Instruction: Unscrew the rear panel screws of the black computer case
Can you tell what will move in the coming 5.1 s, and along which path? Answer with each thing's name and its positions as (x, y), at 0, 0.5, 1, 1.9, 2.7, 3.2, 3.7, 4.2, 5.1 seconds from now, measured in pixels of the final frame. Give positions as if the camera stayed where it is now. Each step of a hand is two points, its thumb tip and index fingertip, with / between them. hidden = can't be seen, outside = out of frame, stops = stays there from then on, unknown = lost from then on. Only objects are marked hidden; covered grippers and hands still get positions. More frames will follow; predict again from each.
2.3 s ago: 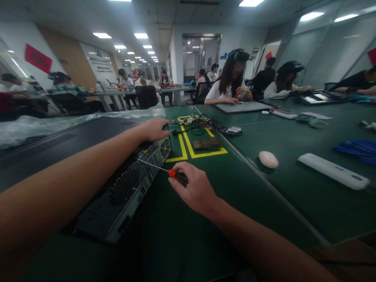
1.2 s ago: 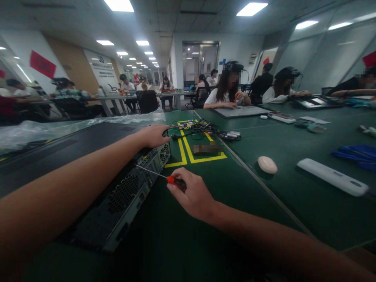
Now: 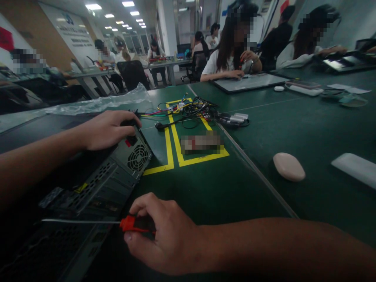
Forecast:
red and black screwdriver: (124, 223) (125, 223) (125, 223) (121, 235) (121, 225) (121, 232) (122, 229) (120, 230) (124, 226)
left hand: (135, 129)/(140, 128) (134, 128)/(139, 128) (135, 128)/(140, 128) (135, 130)/(143, 122) (127, 141)/(136, 124) stops
right hand: (125, 242)/(128, 219) (125, 240)/(130, 218) (125, 240)/(132, 219) (118, 252)/(125, 241) (115, 239)/(123, 226) (126, 240)/(122, 237) (124, 238)/(123, 229) (118, 245)/(123, 224) (127, 236)/(125, 227)

